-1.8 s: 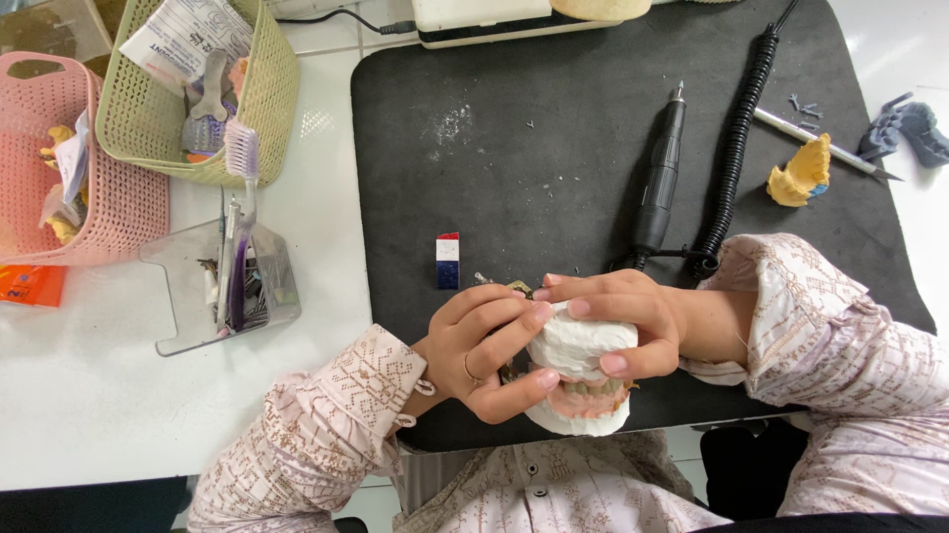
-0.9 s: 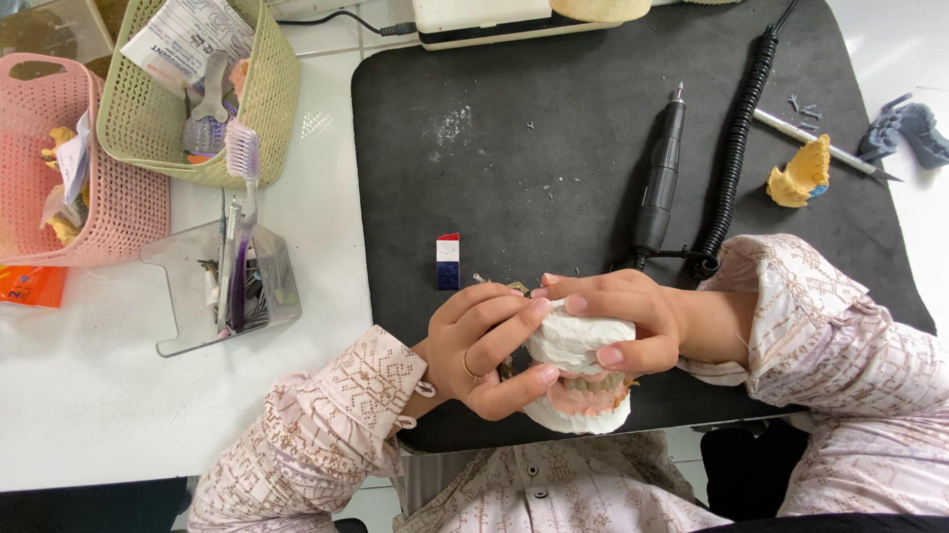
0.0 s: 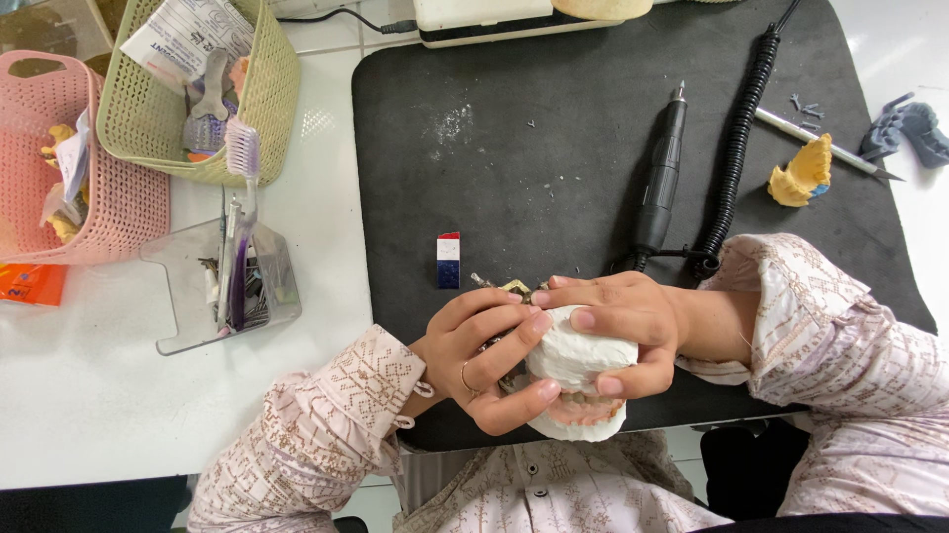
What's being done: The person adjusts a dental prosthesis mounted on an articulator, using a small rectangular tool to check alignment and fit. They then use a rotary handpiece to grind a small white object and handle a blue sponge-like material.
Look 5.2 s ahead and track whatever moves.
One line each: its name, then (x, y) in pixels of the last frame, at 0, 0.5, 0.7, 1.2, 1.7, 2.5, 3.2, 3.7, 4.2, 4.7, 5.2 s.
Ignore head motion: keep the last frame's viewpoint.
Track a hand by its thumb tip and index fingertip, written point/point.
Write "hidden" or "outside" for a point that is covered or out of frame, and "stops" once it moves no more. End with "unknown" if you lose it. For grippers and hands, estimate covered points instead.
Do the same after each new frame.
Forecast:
dentures on plaster casts in a brass articulator: (575, 369) (564, 335) (558, 333) (539, 329) (539, 330) (557, 314) (570, 291) (576, 285) (582, 295) (585, 306) (588, 304)
left hand: (574, 373)/(549, 381) (587, 392)/(538, 358) (587, 391)/(539, 358) (564, 354)/(538, 370) (557, 369)/(537, 372) (584, 362)/(512, 344) (566, 350)/(533, 303) (563, 355)/(540, 300) (559, 361)/(547, 314) (554, 359)/(545, 324) (554, 362)/(553, 322)
right hand: (561, 380)/(607, 374) (570, 384)/(588, 302) (573, 391)/(580, 292) (552, 373)/(580, 300) (556, 328)/(543, 278) (555, 349)/(618, 281) (589, 345)/(606, 250) (603, 340)/(604, 243) (612, 358)/(605, 245) (589, 359)/(611, 259) (578, 334)/(611, 249)

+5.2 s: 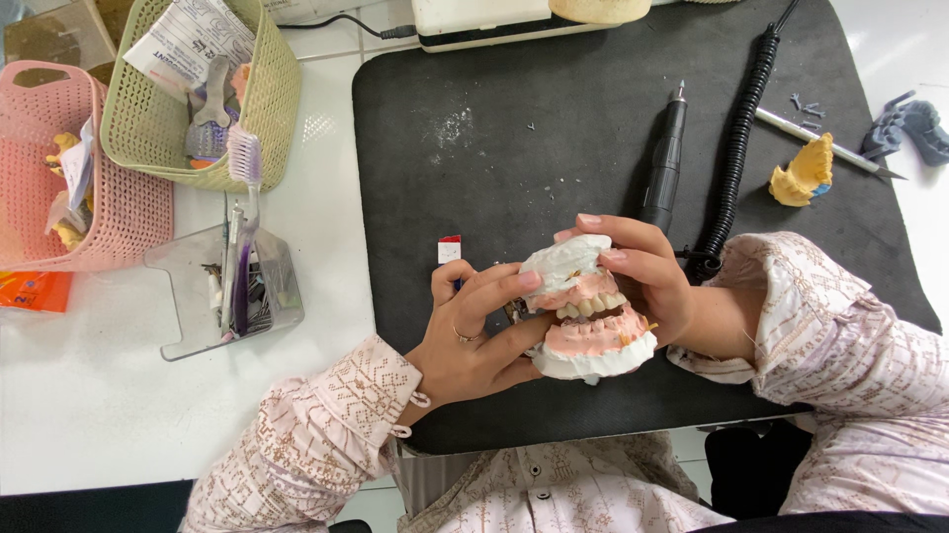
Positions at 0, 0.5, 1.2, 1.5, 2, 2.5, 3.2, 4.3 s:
dentures on plaster casts in a brass articulator: (586, 306) (575, 286) (562, 264) (563, 264) (574, 293) (574, 291) (564, 283) (545, 291)
left hand: (553, 365)/(552, 325) (561, 369)/(550, 310) (552, 346)/(543, 294) (554, 350)/(547, 301) (558, 362)/(575, 342) (561, 358)/(583, 341) (540, 371)/(507, 229) (442, 257)/(438, 231)
right hand: (576, 336)/(607, 252) (596, 358)/(587, 214) (598, 223)/(568, 186) (591, 214)/(562, 177) (597, 202)/(554, 185) (592, 201)/(547, 186) (597, 207)/(569, 175) (581, 237)/(564, 201)

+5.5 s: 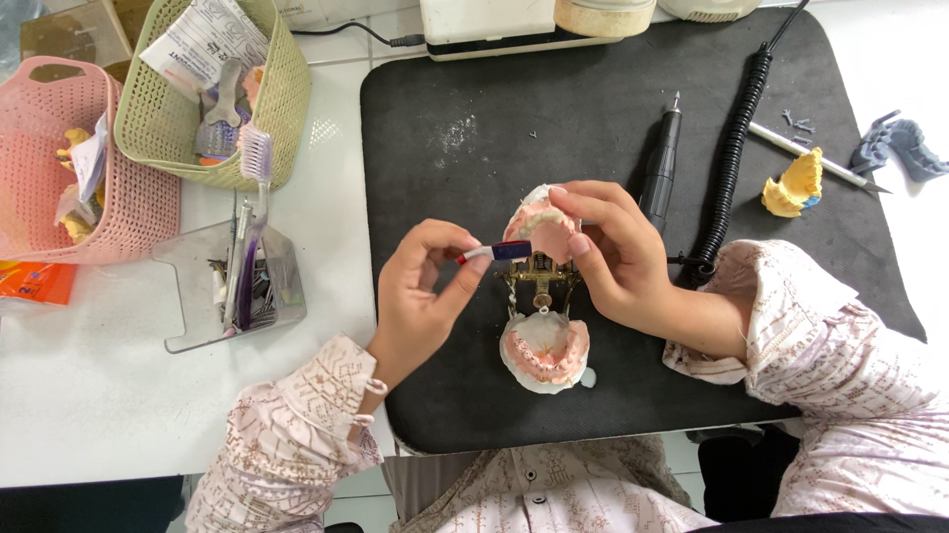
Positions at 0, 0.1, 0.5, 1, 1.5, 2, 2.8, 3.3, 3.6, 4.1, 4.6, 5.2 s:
dentures on plaster casts in a brass articulator: (543, 289) (543, 290) (542, 290) (541, 290) (538, 267) (535, 268) (538, 268) (543, 263) (544, 262) (547, 264) (541, 291) (542, 302)
red, white and blue articulating paper strip: (497, 252) (498, 253) (508, 259) (500, 257) (495, 245) (490, 245) (490, 241) (499, 256) (505, 265) (496, 272) (487, 310) (487, 310)
left hand: (482, 262)/(472, 247) (483, 267)/(472, 251) (493, 268)/(483, 256) (485, 265)/(483, 252) (481, 252)/(480, 238) (478, 250)/(478, 240) (478, 246)/(479, 235) (483, 256)/(483, 246) (491, 264)/(489, 252) (495, 276)/(493, 264) (532, 344)/(527, 237) (541, 340)/(530, 253)
right hand: (575, 236)/(559, 199) (575, 242)/(559, 203) (545, 273)/(556, 206) (562, 246)/(550, 210) (553, 227)/(541, 193) (582, 313)/(535, 193) (558, 346)/(540, 206) (551, 322)/(553, 199) (542, 318)/(556, 210) (542, 312)/(564, 217) (539, 332)/(547, 240) (534, 341)/(551, 261)

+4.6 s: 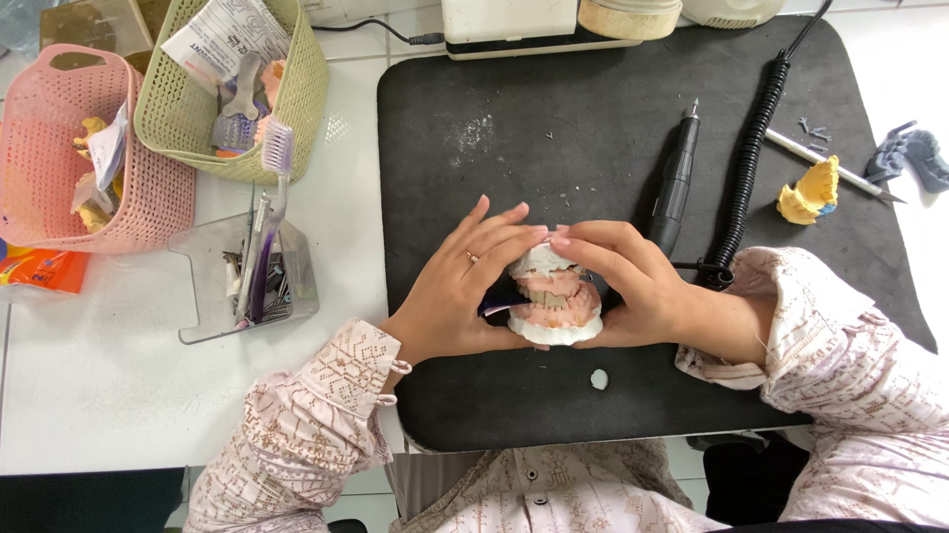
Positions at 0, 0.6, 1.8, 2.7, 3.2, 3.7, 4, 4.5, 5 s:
dentures on plaster casts in a brass articulator: (553, 292) (556, 303) (549, 290) (547, 268) (547, 262) (549, 260) (549, 259) (549, 268) (551, 275)
left hand: (542, 345)/(541, 237) (551, 341)/(545, 254) (524, 332)/(519, 274) (503, 296)/(507, 238) (505, 309)/(510, 223) (513, 310)/(512, 219) (517, 319)/(500, 218) (513, 310)/(511, 216) (517, 309)/(520, 226)
right hand: (550, 333)/(562, 241) (545, 342)/(567, 262) (551, 331)/(544, 254) (547, 326)/(553, 204) (550, 326)/(564, 187) (548, 330)/(573, 177) (551, 325)/(571, 185) (551, 320)/(566, 208) (550, 315)/(566, 233)

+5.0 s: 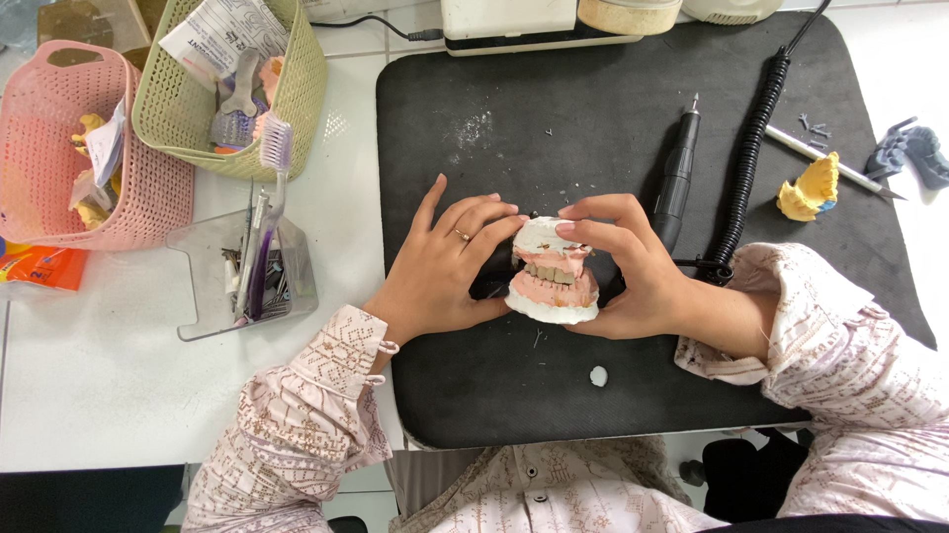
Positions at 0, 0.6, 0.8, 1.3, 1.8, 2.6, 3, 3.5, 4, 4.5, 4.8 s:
dentures on plaster casts in a brass articulator: (552, 271) (554, 278) (557, 291) (559, 297) (559, 297) (563, 279) (562, 278) (557, 270) (551, 267) stops
left hand: (517, 306)/(520, 222) (521, 302)/(526, 223) (525, 318)/(516, 243) (531, 340)/(519, 262) (531, 339)/(519, 264) (532, 315)/(515, 237) (531, 319)/(511, 242) (529, 317)/(509, 236) (525, 318)/(505, 228) (521, 324)/(502, 225) (516, 324)/(501, 225)
right hand: (551, 311)/(566, 229) (556, 309)/(577, 243) (556, 317)/(588, 259) (559, 333)/(600, 271) (560, 333)/(599, 272) (562, 321)/(618, 245) (562, 318)/(587, 244) (556, 316)/(573, 234) (553, 329)/(566, 209) (556, 334)/(560, 204) (556, 337)/(560, 206)

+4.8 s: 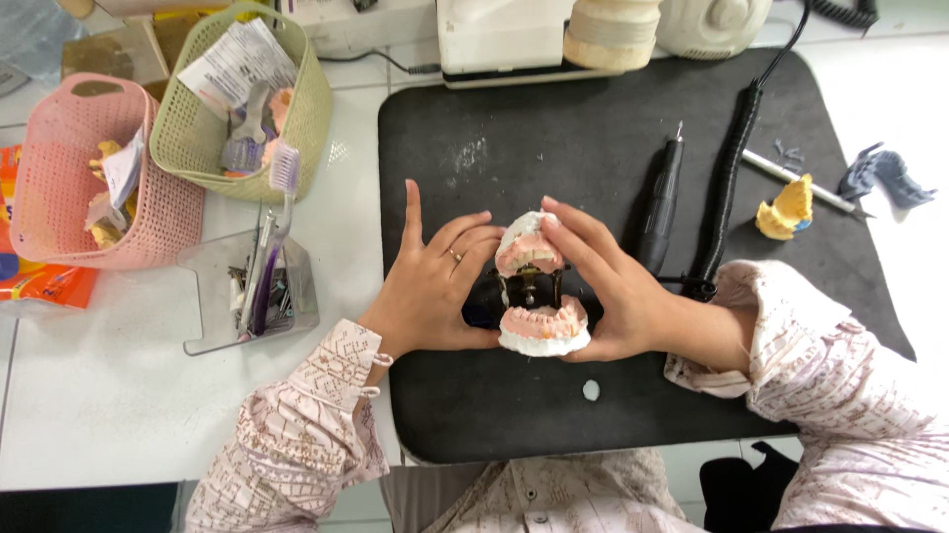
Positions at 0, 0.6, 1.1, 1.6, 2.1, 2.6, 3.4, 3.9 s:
dentures on plaster casts in a brass articulator: (538, 284) (535, 286) (531, 293) (528, 287) (523, 277) (521, 283) (517, 285) (500, 264)
left hand: (510, 337)/(495, 241) (508, 340)/(492, 241) (504, 320)/(491, 245) (507, 283)/(506, 212) (496, 267)/(499, 217) (493, 264)/(495, 220) (493, 264)/(494, 227) (470, 245)/(474, 208)
right hand: (549, 348)/(550, 222) (545, 338)/(541, 225) (537, 354)/(543, 229) (530, 355)/(567, 240) (539, 315)/(513, 296) (520, 349)/(497, 339) (546, 394)/(501, 350) (528, 365)/(489, 331)

